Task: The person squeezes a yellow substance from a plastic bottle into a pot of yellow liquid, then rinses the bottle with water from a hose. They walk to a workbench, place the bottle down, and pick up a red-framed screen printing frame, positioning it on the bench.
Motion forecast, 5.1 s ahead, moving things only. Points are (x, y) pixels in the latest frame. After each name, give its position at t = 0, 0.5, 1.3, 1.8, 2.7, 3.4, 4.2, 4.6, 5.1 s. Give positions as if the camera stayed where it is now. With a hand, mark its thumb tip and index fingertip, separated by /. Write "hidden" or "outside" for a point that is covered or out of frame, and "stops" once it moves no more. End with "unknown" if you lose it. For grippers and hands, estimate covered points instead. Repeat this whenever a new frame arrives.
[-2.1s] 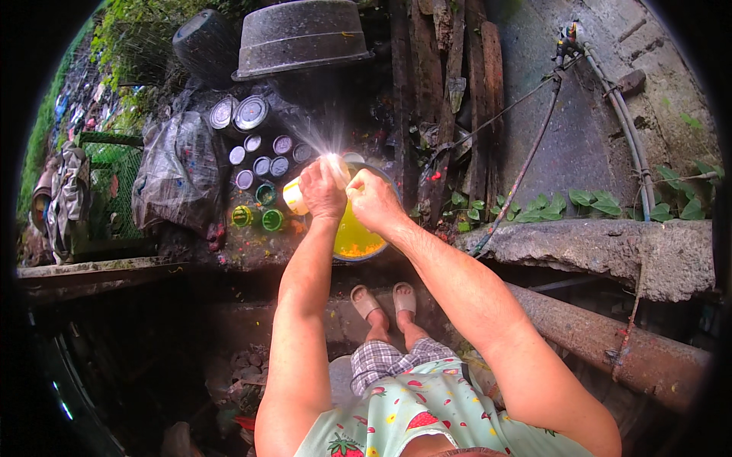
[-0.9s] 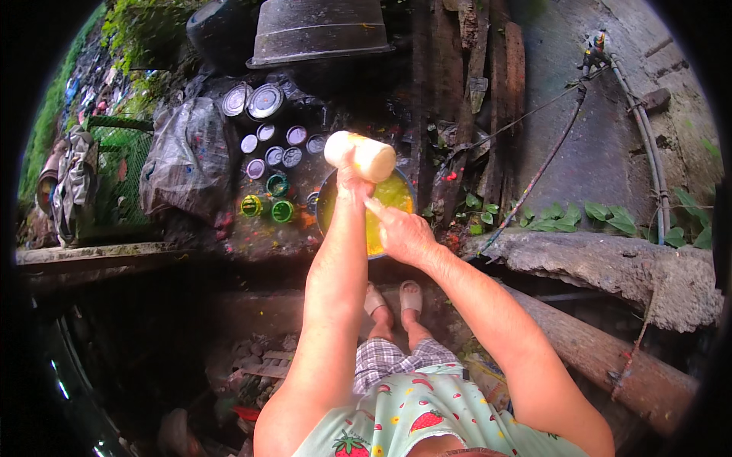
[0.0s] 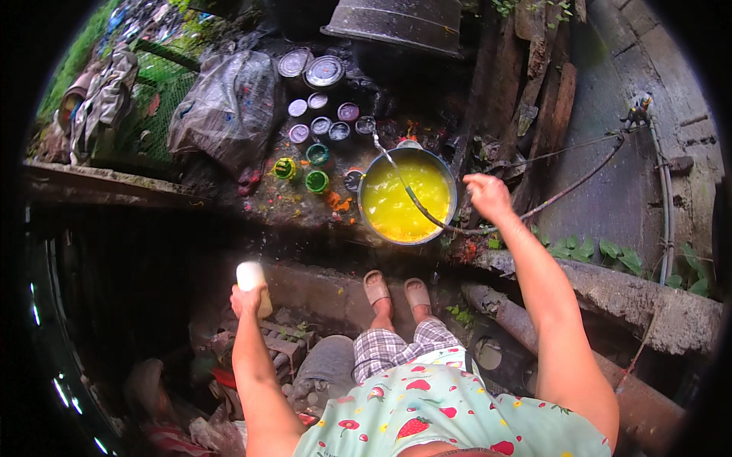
translucent plastic jar: (254, 287) (264, 362) (273, 384) (266, 436) outside outside outside outside outside
water hose: (532, 213) (525, 218) (536, 229) (565, 245) (570, 239) stops
left hand: (265, 286)/(241, 289) (278, 363)/(252, 366) (287, 388)/(261, 387) (276, 434)/(256, 441) (307, 456)/outside outside outside outside outside
right hand: (467, 186)/(466, 174) (401, 224)/(399, 217) (368, 205)/(366, 193) (387, 225)/(386, 221) (400, 232)/(397, 227) (402, 235)/(400, 232) (397, 241)/(394, 237) (393, 238)/(392, 234) (399, 235)/(398, 231)

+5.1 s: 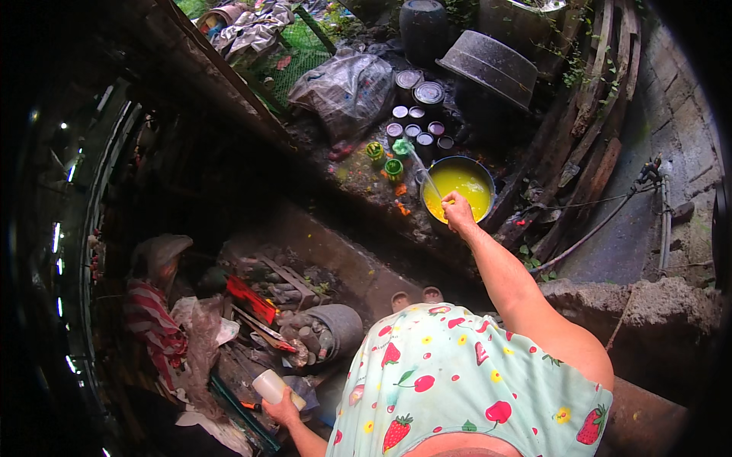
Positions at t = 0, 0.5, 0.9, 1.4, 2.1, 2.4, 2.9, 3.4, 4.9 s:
translucent plastic jar: (277, 390) (284, 391) (273, 377) (252, 308) (251, 308) (249, 325) (381, 219) (348, 259) (344, 249)
water hose: (571, 249) (573, 248) (570, 243) (558, 235) (551, 244) (552, 246) (535, 242) (538, 283) (547, 283)
left hand: (288, 390)/(266, 396) (295, 391)/(271, 397) (288, 378)/(260, 380) (265, 313)/(240, 307) (263, 315)/(239, 307) (262, 328)/(237, 321) (382, 237)/(369, 209) (353, 270)/(337, 247) (352, 259)/(333, 242)
right hand: (443, 204)/(443, 202) (443, 206)/(443, 204) (442, 207)/(442, 206) (435, 203)/(435, 202) (434, 209)/(434, 208) (434, 209)/(434, 208) (419, 240)/(417, 235) (428, 293)/(430, 297) (436, 307)/(434, 311)

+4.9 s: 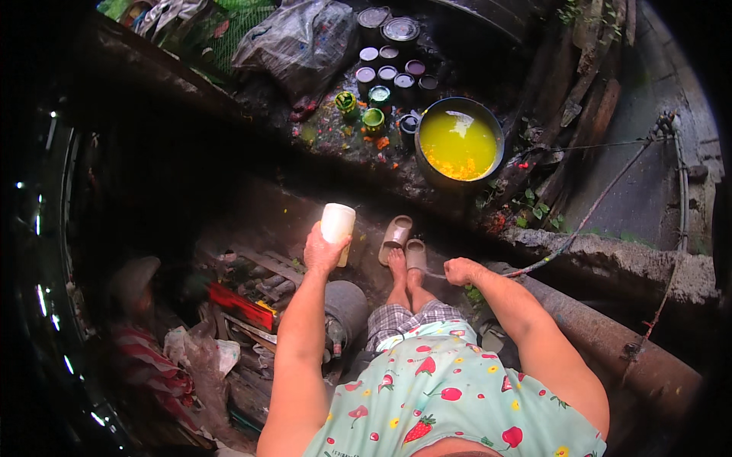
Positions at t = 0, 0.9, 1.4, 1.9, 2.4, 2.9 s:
translucent plastic jar: (336, 228) (380, 165) (399, 145) (382, 137) (380, 133) (378, 130)
water hose: (572, 238) (583, 204) (577, 187) (572, 178) (554, 181) (553, 181)
left hand: (349, 240)/(321, 223) (379, 158)/(380, 164) (416, 160)/(381, 150) (387, 149)/(364, 123) (381, 143)/(364, 115) (391, 133)/(364, 127)
right hand: (454, 276)/(452, 280) (424, 222)/(411, 214) (420, 181)/(410, 172) (416, 158)/(416, 138) (413, 160)/(406, 140) (403, 176)/(397, 156)

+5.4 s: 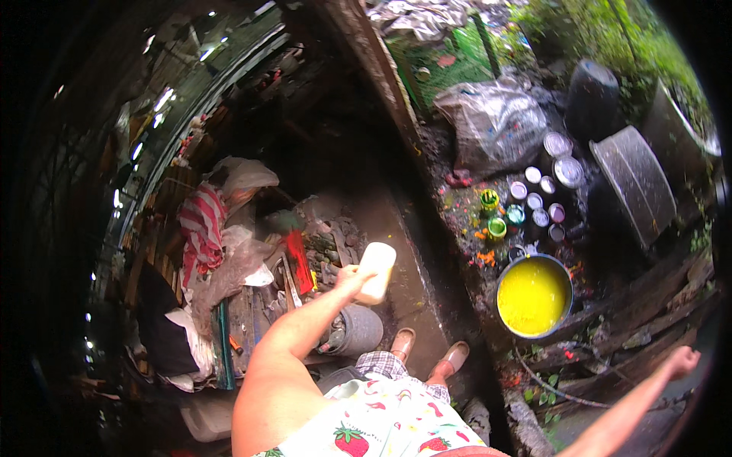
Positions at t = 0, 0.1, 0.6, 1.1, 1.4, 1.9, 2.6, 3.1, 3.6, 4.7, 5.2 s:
translucent plastic jar: (374, 272) (391, 261) (398, 238) (442, 207) (449, 191) (421, 176) (463, 175) (406, 150) (342, 117) (280, 103) (269, 106)
crumpled pinkish plastic bag: (229, 274) (229, 274) (229, 274) (229, 274) (229, 274) (229, 274) (218, 300) (150, 257) (175, 221) (215, 201) (218, 218)
left hand: (376, 274)/(367, 269) (390, 263)/(386, 265) (399, 242)/(390, 250) (227, 263)/(225, 253) (161, 272)/(153, 247) (185, 251)/(182, 242) (183, 308)/(183, 312) (135, 250)/(133, 254) (157, 215)/(155, 220) (197, 199)/(198, 207) (212, 216)/(216, 225)
right hand: (680, 335)/(683, 329) (636, 309)/(638, 303) (401, 255)/(426, 224) (447, 214)/(442, 182) (454, 195)/(448, 162) (426, 178)/(418, 152) (465, 176)/(461, 150) (412, 152)/(400, 132) (350, 123)/(336, 110) (286, 106)/(279, 95) (271, 109)/(269, 99)

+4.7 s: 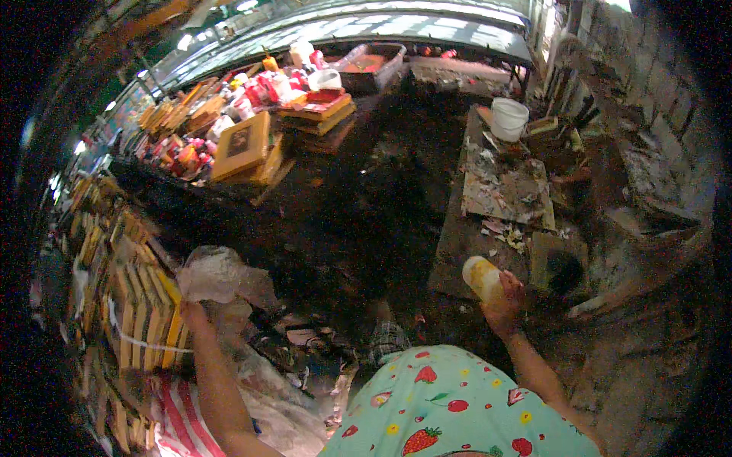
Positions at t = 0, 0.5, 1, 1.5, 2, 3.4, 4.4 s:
translucent plastic jar: (484, 280) (455, 197) (455, 170) (437, 119) (442, 81) (432, 57) (353, 39)
crumpled pinkish plastic bag: (223, 283) (218, 302) (227, 325) hidden hidden hidden (453, 106)
left hand: (184, 291)/(184, 290) (207, 304)/(209, 314) (218, 317)/(220, 333) (283, 174)/(273, 186) (290, 142)/(279, 154) (352, 112)/(350, 127) (445, 90)/(453, 103)
right hand: (484, 301)/(501, 272) (450, 209)/(467, 185) (451, 178)/(464, 157) (439, 123)/(443, 105) (443, 85)/(443, 66) (436, 61)/(434, 49) (360, 39)/(351, 30)

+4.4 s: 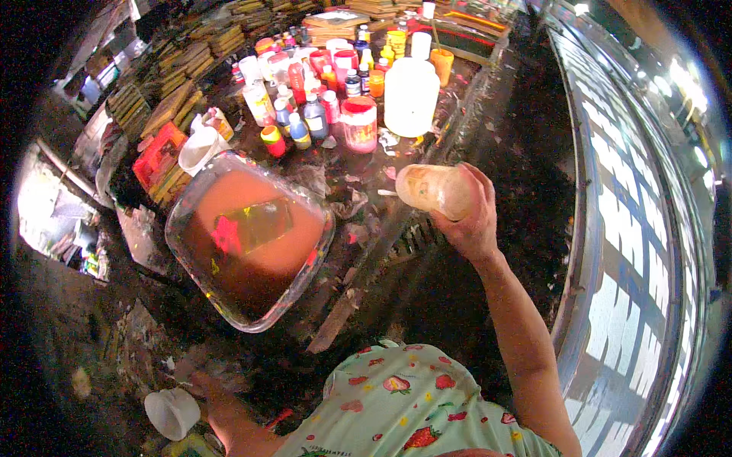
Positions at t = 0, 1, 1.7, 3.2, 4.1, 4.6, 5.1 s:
translucent plastic jar: (435, 190) (369, 153) (369, 153) hidden hidden hidden hidden
crumpled pinkish plastic bag: (204, 366) (212, 362) (294, 156) hidden hidden hidden hidden
left hand: (181, 352)/(181, 354) (166, 400)/(158, 387) (271, 154)/(259, 157) (537, 78)/(555, 83) (515, 52)/(519, 58) (462, 70)/(459, 57) (460, 69)/(460, 63)
right hand: (436, 212)/(461, 168) (415, 159)/(407, 130) (511, 168)/(511, 152) (534, 127)/(532, 118) (532, 71)/(524, 81) (534, 90)/(531, 96) (520, 73)/(516, 80)

